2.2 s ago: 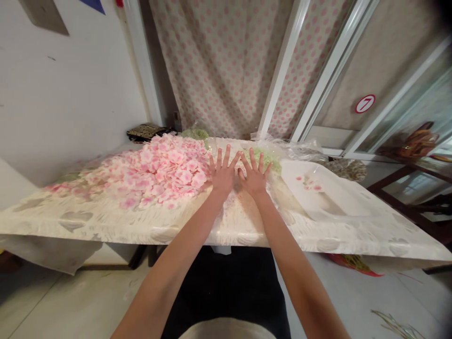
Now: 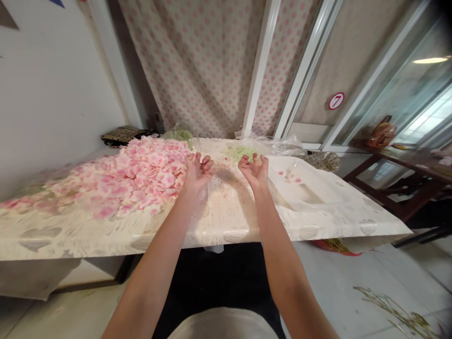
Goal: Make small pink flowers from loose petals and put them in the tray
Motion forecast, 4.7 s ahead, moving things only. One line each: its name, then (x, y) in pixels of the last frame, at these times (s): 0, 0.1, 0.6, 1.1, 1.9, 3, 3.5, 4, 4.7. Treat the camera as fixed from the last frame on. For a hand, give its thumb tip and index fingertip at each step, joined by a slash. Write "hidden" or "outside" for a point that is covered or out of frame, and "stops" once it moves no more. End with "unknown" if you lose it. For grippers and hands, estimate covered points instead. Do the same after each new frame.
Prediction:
left hand: (195, 151)/(199, 161) (194, 151)/(199, 161) (193, 152)/(198, 162) (197, 153)/(204, 155) (198, 152)/(208, 154) (204, 155)/(213, 150) (204, 155)/(214, 148) (207, 156)/(216, 149) (208, 155)/(209, 162)

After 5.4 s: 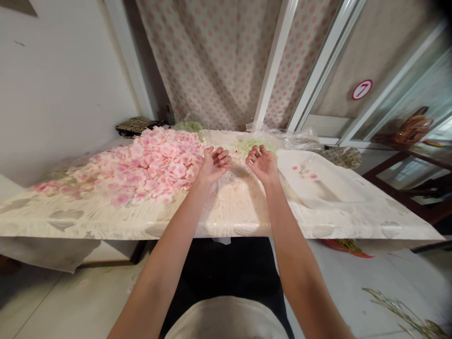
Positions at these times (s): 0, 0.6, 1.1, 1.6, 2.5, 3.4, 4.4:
left hand: (216, 145)/(216, 155) (217, 145)/(218, 155) (219, 146)/(225, 153) (221, 148)/(226, 153) (225, 148)/(230, 156) (224, 164)/(225, 166) (205, 168)/(214, 163)
right hand: (261, 150)/(265, 149) (270, 147)/(263, 149) (269, 147)/(261, 149) (269, 148)/(260, 150) (268, 147)/(259, 154) (245, 167)/(242, 167) (237, 175)/(236, 172)

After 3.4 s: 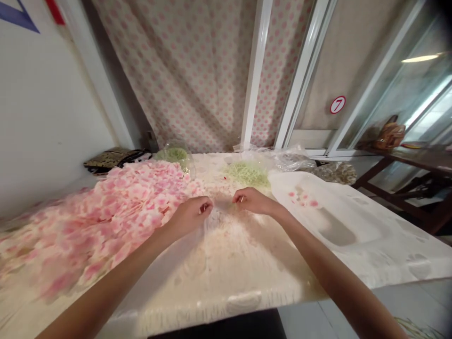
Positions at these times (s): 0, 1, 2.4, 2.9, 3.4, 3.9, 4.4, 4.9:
pink fabric petal: hidden hidden (214, 216) (215, 216) (215, 216) (212, 213) (209, 225) (208, 228)
left hand: (212, 208)/(213, 211) (189, 212)/(202, 203) (212, 217)/(214, 211) (214, 216)/(214, 220) (214, 218)/(209, 230) (209, 210)/(205, 229) (211, 214)/(206, 237) (211, 214)/(208, 240)
right hand: (238, 206)/(234, 207) (230, 217)/(228, 215) (217, 219)/(219, 220) (218, 220)/(221, 222) (218, 217)/(221, 219) (217, 222)/(217, 222) (218, 227)/(213, 227) (216, 228)/(213, 226)

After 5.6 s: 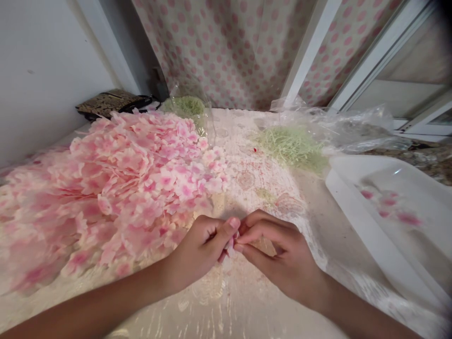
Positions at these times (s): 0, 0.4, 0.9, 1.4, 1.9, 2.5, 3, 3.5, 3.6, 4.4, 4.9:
pink fabric petal: (230, 247) (232, 249) (241, 240) (243, 237) (245, 240) (234, 217) (235, 218) (235, 218) (236, 220) (244, 236) (246, 244)
pale pink fabric petal: hidden hidden hidden hidden (252, 231) (260, 214) (261, 216) (256, 220) (257, 219) (246, 233) (248, 242)
left hand: (238, 220)/(226, 258) (237, 226)/(227, 258) (235, 222)/(242, 261) (247, 241)/(234, 264) (247, 240)/(242, 266) (233, 216)/(233, 240) (235, 219)/(229, 244) (236, 222)/(228, 243) (236, 225)/(231, 244) (241, 239)/(237, 257) (234, 250)/(235, 259)
right hand: (239, 244)/(240, 250) (239, 241)/(239, 241) (245, 238)/(245, 241) (249, 226)/(255, 230) (247, 232)/(247, 233) (259, 216)/(258, 212) (261, 214)/(264, 206) (257, 221)/(255, 212) (257, 221)/(254, 205) (253, 238)/(251, 239) (253, 239)/(245, 244)

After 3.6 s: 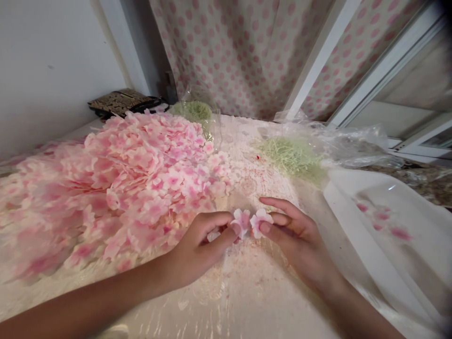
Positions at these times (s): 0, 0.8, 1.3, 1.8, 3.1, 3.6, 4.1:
pink fabric petal: (241, 222) (248, 237) (249, 246) hidden (272, 192) (271, 203) (261, 218)
pale pink fabric petal: (261, 222) (250, 235) (252, 244) hidden (275, 191) (274, 203) (263, 218)
left hand: (241, 226)/(235, 244) (245, 240)/(241, 257) (238, 251)/(238, 259) (239, 260)/(245, 264) (224, 218)/(236, 207) (228, 221)/(238, 217) (245, 239)/(247, 246)
right hand: (261, 224)/(258, 209) (257, 240)/(256, 240) (256, 241)/(249, 245) (290, 188)/(286, 188) (272, 193)/(274, 195) (271, 203)/(275, 208) (261, 220)/(261, 221)

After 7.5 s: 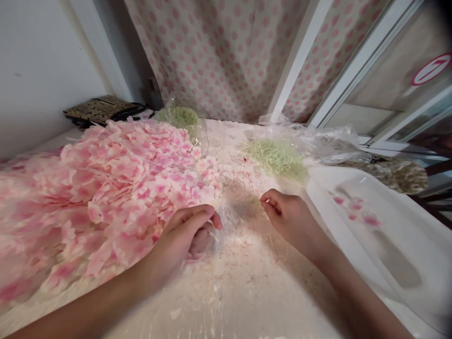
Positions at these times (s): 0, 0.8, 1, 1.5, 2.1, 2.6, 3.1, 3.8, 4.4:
pink and white fabric petal: hidden hidden hidden hidden hidden (230, 231) (233, 230) (240, 232) (241, 245)
left hand: (214, 212)/(216, 230) (203, 204)/(202, 200) (196, 204)/(198, 191) (195, 210)/(192, 216) (201, 214)/(201, 214) (228, 228)/(228, 236) (228, 232)/(227, 243) (183, 203)/(192, 199) (228, 224)/(222, 233)
right hand: (264, 206)/(259, 211) (262, 219)/(261, 223) (261, 211)/(255, 212) (253, 212)/(247, 217) (251, 216)/(244, 224) (239, 229)/(239, 235) (239, 232)/(241, 237) (244, 229)/(239, 231) (242, 237)/(239, 244)

